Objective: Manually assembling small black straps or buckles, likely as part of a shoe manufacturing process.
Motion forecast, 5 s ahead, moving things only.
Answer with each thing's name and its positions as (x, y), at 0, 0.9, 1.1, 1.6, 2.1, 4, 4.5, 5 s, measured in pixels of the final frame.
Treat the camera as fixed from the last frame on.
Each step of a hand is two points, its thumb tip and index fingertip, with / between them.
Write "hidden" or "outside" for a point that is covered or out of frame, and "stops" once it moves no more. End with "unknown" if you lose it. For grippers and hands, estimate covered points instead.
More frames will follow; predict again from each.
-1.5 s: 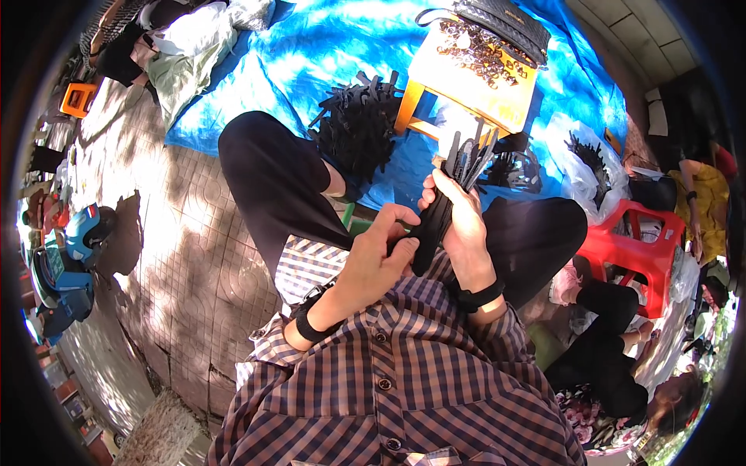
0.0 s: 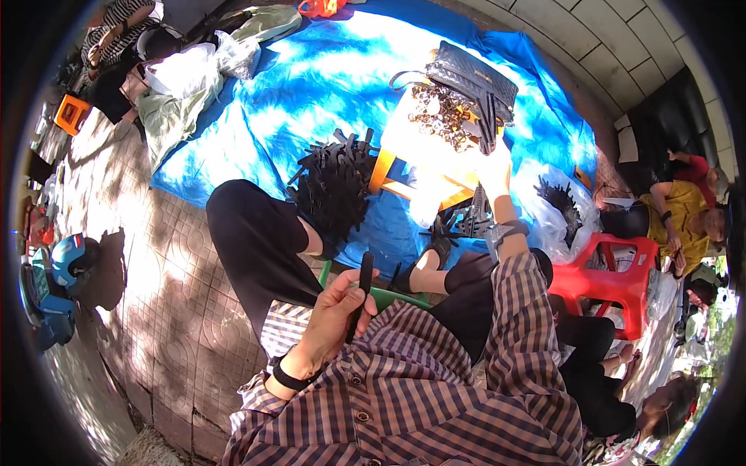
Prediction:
bundle of black straps: (487, 134) (408, 286) (416, 284) (416, 278) (441, 275) (427, 284) (431, 278) (417, 279)
single black strap: (362, 291) (364, 293) (346, 278) (359, 278) (379, 290) (372, 317) stops
small metal buckle: hidden (382, 298) (373, 294) (380, 289) (401, 278) (388, 308) (376, 307) (384, 313)
left hand: (361, 286)/(375, 276) (377, 300)/(375, 288) (364, 289)/(366, 289) (367, 287)/(378, 287) (365, 293)/(371, 283) (382, 318)/(370, 309) (370, 312)/(375, 307) (376, 316)/(372, 307)
right hand: (474, 149)/(485, 140) (391, 285)/(398, 281) (388, 293)/(394, 279) (393, 289)/(401, 265) (413, 278)/(420, 253) (394, 295)/(399, 263) (398, 294)/(398, 265) (387, 289)/(391, 272)

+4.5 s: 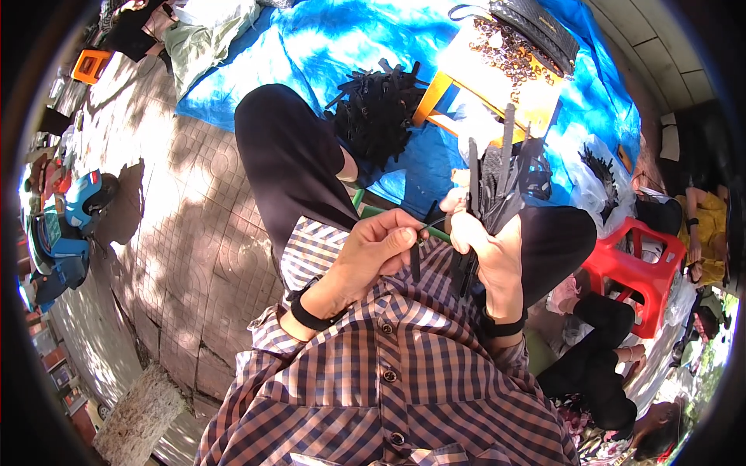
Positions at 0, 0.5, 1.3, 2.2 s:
bundle of black straps: (488, 207) (472, 206) (476, 210) (484, 219)
left hand: (414, 237)/(419, 233) (420, 242)/(417, 232) (414, 246)/(415, 240) (416, 235)/(406, 221)
right hand: (449, 219)/(452, 187) (437, 213)/(442, 195) (435, 216)/(442, 203) (434, 222)/(453, 194)

